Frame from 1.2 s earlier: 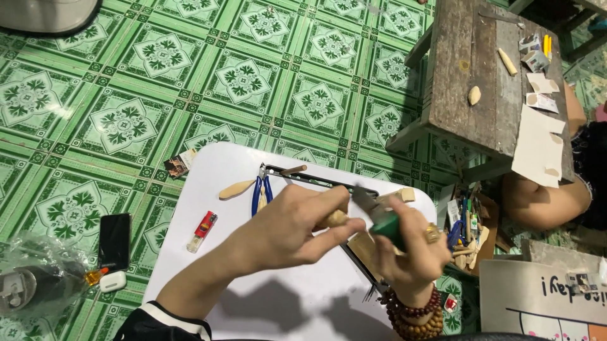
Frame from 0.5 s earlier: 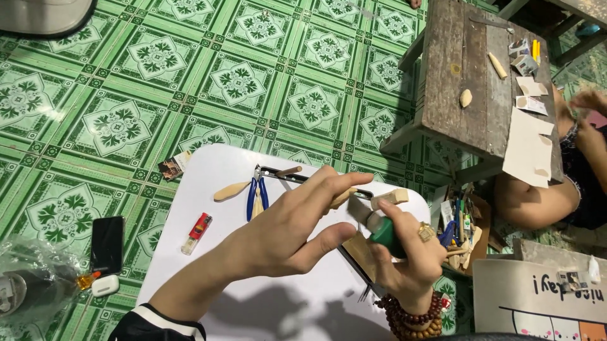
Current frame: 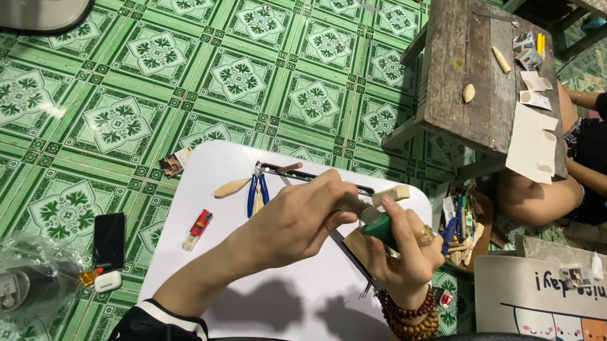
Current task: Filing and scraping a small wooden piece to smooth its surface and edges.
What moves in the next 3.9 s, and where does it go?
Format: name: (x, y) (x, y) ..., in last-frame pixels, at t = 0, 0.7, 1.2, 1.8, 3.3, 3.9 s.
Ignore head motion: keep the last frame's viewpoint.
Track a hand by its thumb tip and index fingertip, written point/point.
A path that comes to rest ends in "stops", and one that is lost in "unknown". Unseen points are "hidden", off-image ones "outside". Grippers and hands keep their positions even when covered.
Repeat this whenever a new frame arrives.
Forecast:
green-handled utility knife: (374, 222) (376, 226) (365, 226) (367, 228) (369, 223) (405, 216)
left hand: (352, 216)/(355, 198) (362, 248)/(352, 206) (356, 239)/(338, 215) (357, 242)/(337, 216) (351, 226)/(356, 199) (350, 207)/(368, 178)
right hand: (374, 232)/(390, 197) (374, 238)/(387, 203) (369, 237)/(378, 200) (370, 242)/(377, 205) (367, 235)/(384, 199) (396, 228)/(411, 197)

